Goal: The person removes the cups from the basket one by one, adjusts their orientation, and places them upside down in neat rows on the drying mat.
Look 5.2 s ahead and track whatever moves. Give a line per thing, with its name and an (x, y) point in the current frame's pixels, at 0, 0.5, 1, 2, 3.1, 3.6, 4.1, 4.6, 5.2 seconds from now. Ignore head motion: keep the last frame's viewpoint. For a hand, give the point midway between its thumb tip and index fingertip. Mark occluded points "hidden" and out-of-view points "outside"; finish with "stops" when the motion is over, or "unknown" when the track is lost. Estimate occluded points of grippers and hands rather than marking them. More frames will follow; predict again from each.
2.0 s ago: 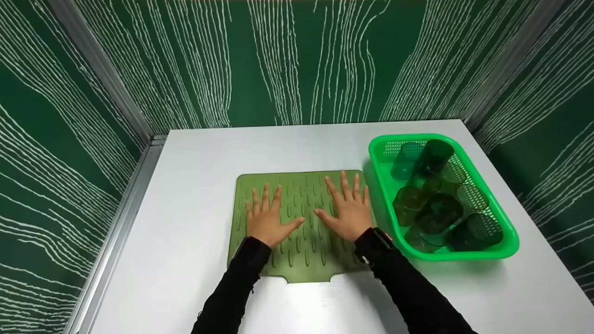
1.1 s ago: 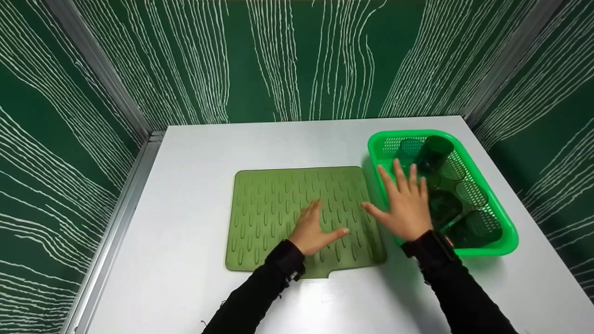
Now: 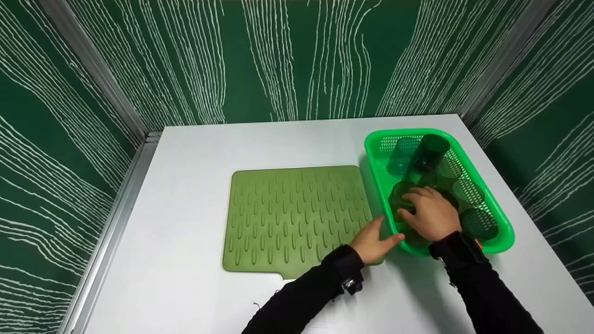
amber plastic cup: (403, 198) (404, 198) (403, 198) (399, 179) (341, 184) (326, 186) (298, 165) (259, 169) (254, 178)
left hand: (404, 222) (405, 223) (406, 223) (405, 223) (330, 171) (323, 170) (306, 146) (280, 154) (274, 170)
right hand: (413, 204) (412, 206) (415, 207) (418, 174) (362, 195) (351, 202) (352, 203) (347, 218) (345, 241)

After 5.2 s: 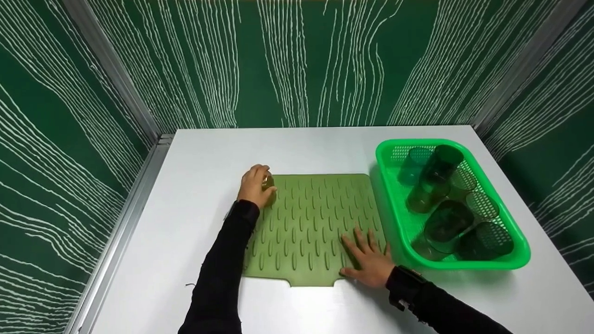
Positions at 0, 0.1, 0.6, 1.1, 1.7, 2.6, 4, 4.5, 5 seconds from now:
clear pink plastic cup: (432, 244) (432, 244) (432, 244) (432, 244) (432, 244) hidden (430, 241) (427, 238) (422, 216)
left hand: (284, 176) (285, 174) (284, 172) (284, 173) (287, 171) (354, 196) (415, 230) (419, 231) (414, 231)
right hand: (353, 250) (353, 252) (353, 253) (351, 251) (353, 252) (398, 210) (431, 242) (436, 237) (436, 211)

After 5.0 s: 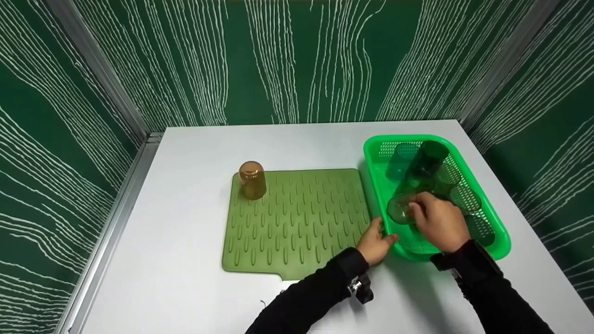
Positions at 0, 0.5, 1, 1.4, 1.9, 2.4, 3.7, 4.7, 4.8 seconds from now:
clear pink plastic cup: (408, 207) (389, 194) (357, 201) (350, 203) (343, 200) (337, 181) (303, 176) stops
left hand: (402, 223) (386, 205) (351, 190) (346, 192) (342, 186) (340, 165) (321, 171) stops
right hand: (422, 202) (407, 195) (373, 207) (366, 214) (364, 216) (360, 222) (353, 255) stops

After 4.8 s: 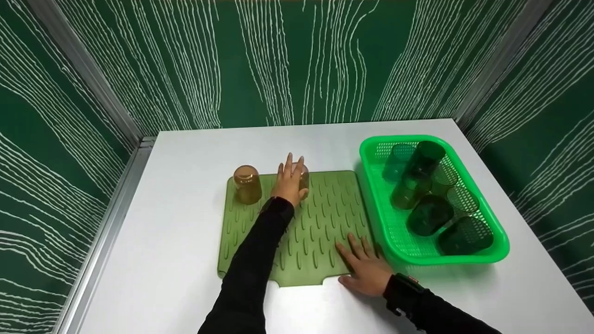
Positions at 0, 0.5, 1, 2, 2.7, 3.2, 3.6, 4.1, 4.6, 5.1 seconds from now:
dark gray plastic cup: (430, 215) (430, 215) (430, 215) (430, 215) (426, 218) (420, 207) (408, 193) (385, 191) (357, 204) (349, 208)
left hand: (317, 172) (331, 172) (347, 178) (395, 222) (396, 223) (396, 223) (396, 223) (369, 205) (353, 192) (347, 194)
right hand: (350, 259) (349, 257) (364, 234) (427, 203) (437, 214) (435, 201) (426, 188) (405, 194) (373, 211) (366, 218)

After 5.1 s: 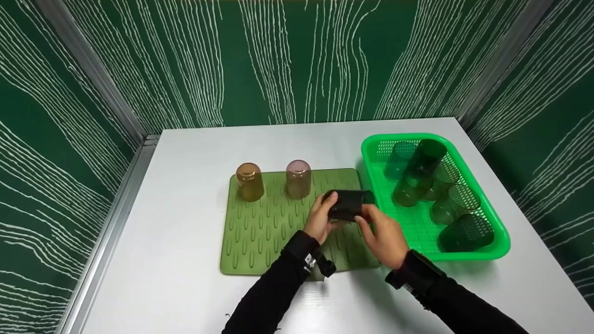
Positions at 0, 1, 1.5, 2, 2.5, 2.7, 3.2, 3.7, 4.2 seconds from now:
dark gray plastic cup: (350, 205) (340, 183) (340, 179) stops
left hand: (348, 192) (350, 168) (356, 175) (361, 176) (362, 177) (363, 177) (366, 176) (367, 170) (376, 171)
right hand: (367, 215) (357, 240) (356, 258) (355, 261) (355, 261) (355, 261) (355, 262) (355, 261) (355, 255)

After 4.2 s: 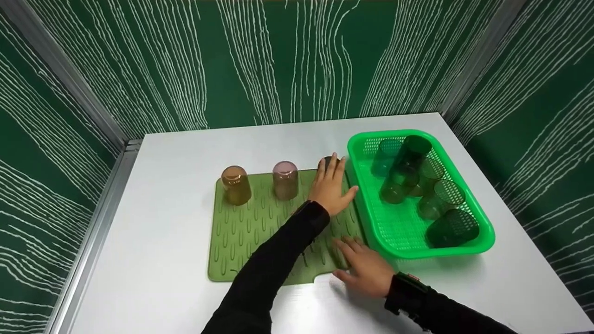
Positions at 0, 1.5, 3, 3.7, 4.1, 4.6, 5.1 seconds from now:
amber plastic cup: (398, 186) (398, 186) (390, 183) (357, 176) (340, 193) (330, 203) (319, 209)
left hand: (362, 170) (393, 219) (390, 222) (367, 198) (335, 184) (328, 186) (323, 190)
right hand: (344, 254) (401, 173) (400, 179) (372, 182) (355, 201) (344, 212) (336, 221)

